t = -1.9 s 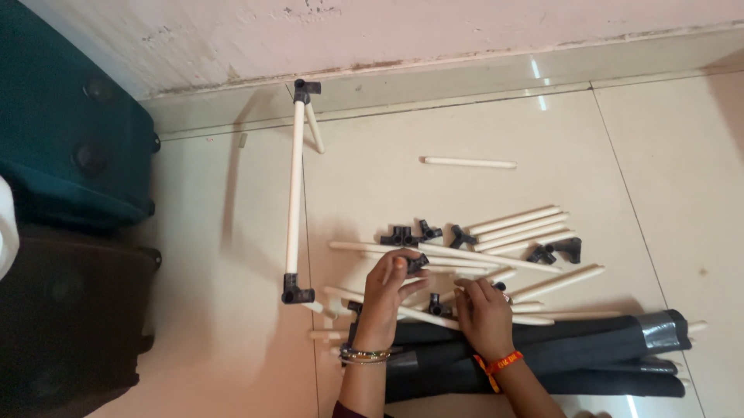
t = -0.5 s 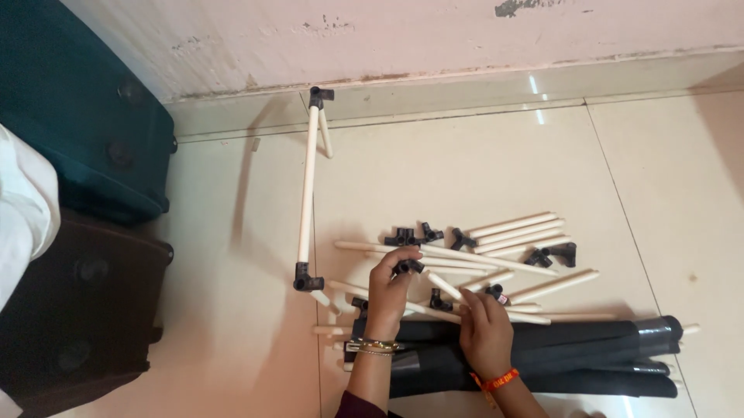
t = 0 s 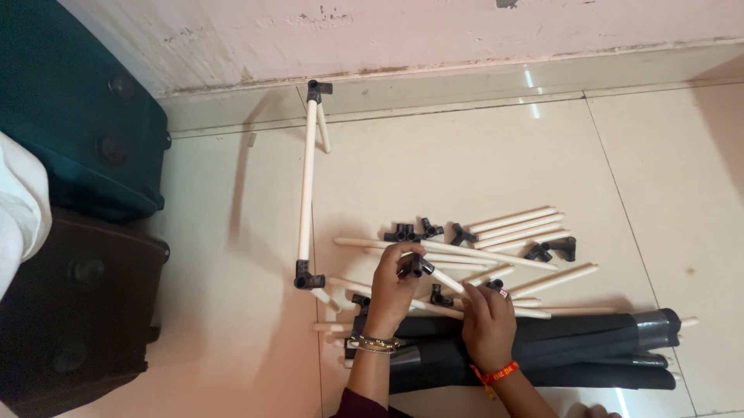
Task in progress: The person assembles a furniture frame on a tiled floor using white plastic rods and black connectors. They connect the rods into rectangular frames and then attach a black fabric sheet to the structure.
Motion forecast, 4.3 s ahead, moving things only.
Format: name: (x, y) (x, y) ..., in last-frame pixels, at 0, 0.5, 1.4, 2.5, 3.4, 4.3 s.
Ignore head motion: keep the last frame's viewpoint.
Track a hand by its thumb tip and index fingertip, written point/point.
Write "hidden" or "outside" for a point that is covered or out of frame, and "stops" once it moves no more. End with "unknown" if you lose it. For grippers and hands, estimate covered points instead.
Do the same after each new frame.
black corner connector: (417, 265) (421, 269) (422, 253) (438, 268) (439, 284) (438, 271)
short white rod: (451, 283) (458, 286) (452, 287) (458, 291) (465, 303) (463, 294)
left hand: (415, 274)/(422, 249) (414, 282)/(417, 247) (425, 257)/(424, 246) (444, 271)/(432, 269) (447, 290)/(456, 284) (451, 284)/(451, 267)
right hand: (468, 301)/(466, 283) (472, 299)/(473, 284) (468, 303)/(465, 286) (467, 304)/(464, 286) (472, 311)/(461, 303) (471, 303)/(467, 294)

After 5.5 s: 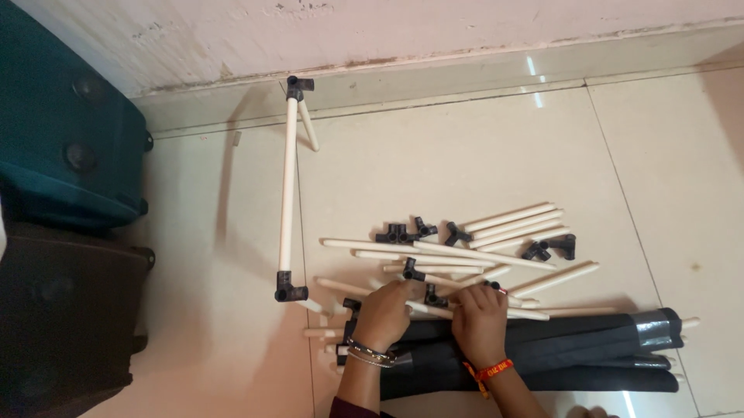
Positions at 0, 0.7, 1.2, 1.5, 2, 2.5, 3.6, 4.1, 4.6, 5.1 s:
black corner connector: (412, 271) (414, 260) (413, 260) (414, 258) (414, 259) (415, 265) (414, 272) (434, 268) (445, 268) (435, 269)
short white rod: (449, 283) (456, 278) (455, 279) (459, 278) (458, 278) (453, 282) (448, 290) (467, 289) stops
black corner connector: (434, 296) (431, 294) (438, 293) (437, 293) (430, 300) (411, 297) (408, 283) (415, 279) (419, 284) (407, 303)
short white rod: (518, 313) (518, 313) (518, 313) (518, 313) (508, 313) (445, 306) (433, 302) (444, 295) (450, 295) (442, 309)
left hand: (406, 306)/(412, 290) (421, 310)/(429, 277) (425, 308)/(424, 291) (426, 305)/(427, 283) (429, 305)/(429, 290) (407, 294)/(404, 288) (411, 295)/(403, 269) (429, 292)/(419, 261) (422, 299)/(424, 262) (403, 310)/(406, 288)
right hand: (462, 303)/(454, 299) (438, 302)/(441, 292) (465, 293)/(460, 285) (455, 297)/(450, 291) (455, 302)/(444, 291) (459, 291)/(460, 272) (445, 297)/(448, 285) (462, 290)/(463, 279) (471, 289)/(473, 278) (466, 290)/(465, 276)

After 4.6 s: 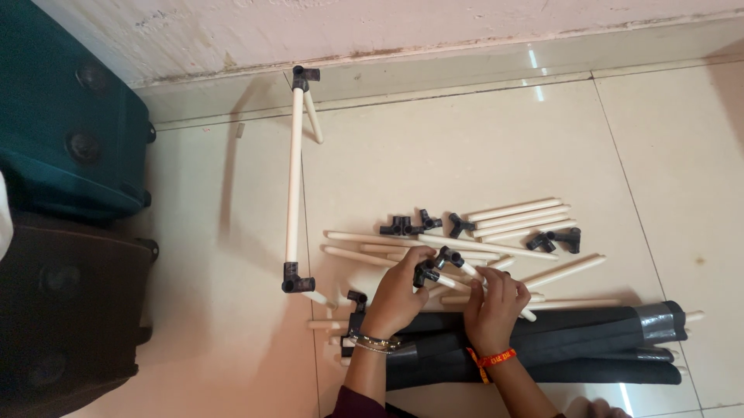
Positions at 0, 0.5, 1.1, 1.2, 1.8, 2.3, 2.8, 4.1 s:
black corner connector: (450, 258) (440, 259) (428, 284) (429, 285) (456, 302) (480, 304) (488, 313) (476, 323)
short white rod: (482, 280) (478, 278) (458, 288) (458, 287) hidden hidden hidden hidden
black corner connector: (424, 273) (411, 292) (406, 292) stops
short white rod: (456, 284) (447, 299) (439, 299) (439, 299) (442, 297) (442, 297) (442, 297) hidden
long white rod: (393, 264) (393, 264) (393, 264) (393, 264) (401, 250) (400, 247) (410, 255) (409, 249)
left hand: (427, 289)/(429, 252) (407, 299)/(410, 278) (404, 296)/(401, 276) (407, 298)/(402, 274) (431, 280)/(407, 262) (412, 255)/(411, 249) (411, 254)/(415, 250) (418, 256)/(418, 242)
right hand: (476, 280)/(479, 269) (470, 281)/(471, 267) (455, 290)/(457, 269) (463, 291)/(457, 271) (478, 305)/(467, 279) (483, 303)/(497, 277) (492, 313)/(502, 294) (473, 310)/(483, 301)

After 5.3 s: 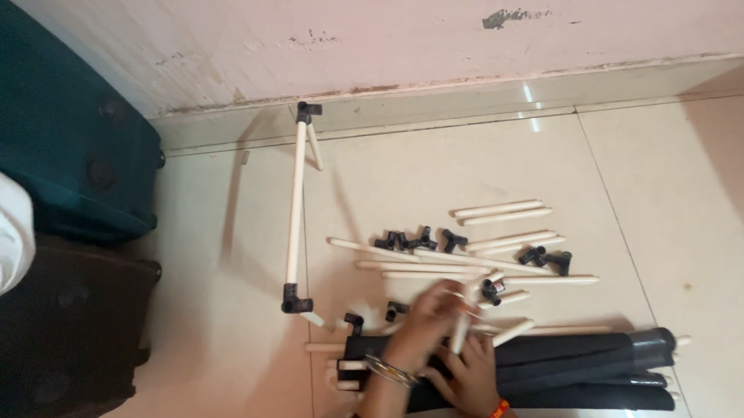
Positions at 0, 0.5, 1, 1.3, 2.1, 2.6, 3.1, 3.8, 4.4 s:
black corner connector: hidden hidden (567, 356) hidden hidden hidden hidden hidden (582, 379)
short white rod: (509, 333) (564, 280) (570, 295) (603, 295) (624, 306) (625, 322) (637, 339) (617, 349) (554, 325)
black corner connector: (396, 310) (406, 302) (380, 276) (374, 265) (367, 266) (362, 261) (362, 264) (369, 259) (360, 243)
short white rod: hidden (462, 314) (437, 293) (418, 237) (394, 214) (401, 212) (402, 218) (408, 214) (389, 206)
long white rod: (464, 316) (466, 261) (476, 294) (492, 302) (484, 318) (464, 330) (453, 338) (465, 331) (470, 306)
left hand: (468, 302)/(469, 291) (407, 306)/(405, 289) (405, 274)/(393, 261) (393, 266)/(387, 247) (377, 271)/(382, 261) (360, 258)/(362, 242) (357, 258)/(357, 240) (367, 257)/(367, 237) (364, 259)/(342, 224)
right hand: (426, 370)/(438, 346) (519, 310)/(510, 286) (539, 334)/(540, 317) (568, 348)/(570, 325) (563, 372)/(563, 348) (543, 393)/(545, 368) (527, 412)/(530, 390) (539, 393)/(547, 373) (547, 357)/(547, 337)

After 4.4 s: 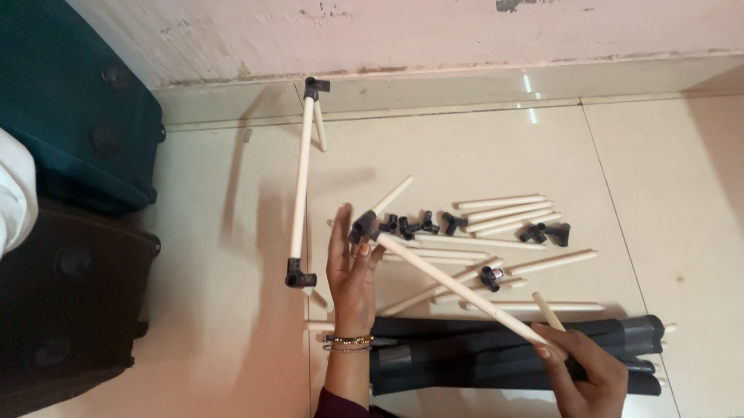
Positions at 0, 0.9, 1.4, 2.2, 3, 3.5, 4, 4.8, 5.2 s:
black corner connector: (575, 368) (566, 351) (565, 338) hidden (673, 207) (677, 215) (658, 204) (662, 209) (672, 210)
short white rod: (550, 316) hidden hidden (616, 242) (617, 236) (614, 239) (612, 229) (614, 233) (616, 234)
black corner connector: (365, 228) (367, 238) (361, 235) (629, 47) (620, 48) (634, 51) (609, 40) (617, 43) (624, 43)
short white rod: (392, 195) hidden hidden (584, 89) (584, 90) (588, 90) (577, 83) (585, 84) (587, 86)
long white rod: (468, 295) (466, 293) (463, 285) (656, 130) (647, 127) (659, 127) (640, 118) (644, 122) (652, 122)
left hand: (366, 246)/(344, 211) (367, 246)/(362, 223) (368, 242)/(359, 216) (436, 289)/(420, 260) (434, 293)/(420, 266) stops
right hand: (542, 347)/(542, 327) (536, 333)/(529, 324) (534, 321)/(526, 312) (684, 187)/(658, 191) (652, 182)/(671, 168) (643, 208)/(685, 184) (643, 205)/(670, 169) (640, 212)/(673, 192) (642, 215)/(716, 193)

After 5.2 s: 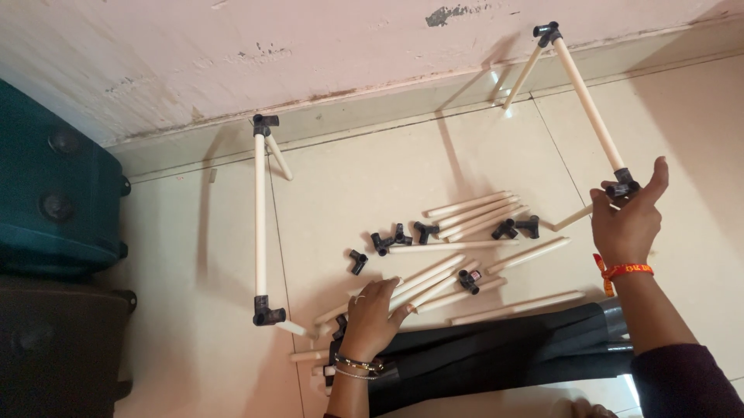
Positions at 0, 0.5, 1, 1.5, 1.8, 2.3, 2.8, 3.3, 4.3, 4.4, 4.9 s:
black corner connector: (623, 186) (610, 190) (623, 189) (615, 189) (617, 190) (620, 184) (610, 186) (607, 177) (619, 176) (620, 176) (627, 177)
short white rod: (577, 217) (575, 219) (577, 220) (574, 220) (575, 219) (574, 214) (567, 217) (561, 212) (561, 208) (561, 206) (574, 207)
black corner connector: (548, 33) (530, 37) (552, 35) (547, 35) (549, 34) (552, 30) (542, 30) stops
long white rod: (588, 103) (573, 109) (591, 107) (586, 107) (587, 106) (590, 101) (580, 103) (578, 96) (587, 95) stops
right hand: (597, 194)/(659, 164) (589, 199)/(645, 165) (599, 200)/(636, 173) (593, 199)/(638, 160) (594, 198)/(644, 161) (603, 195)/(626, 164) (594, 189)/(616, 171) (590, 176)/(611, 166) (605, 168)/(623, 161) (591, 181)/(625, 161) (598, 188)/(621, 178)

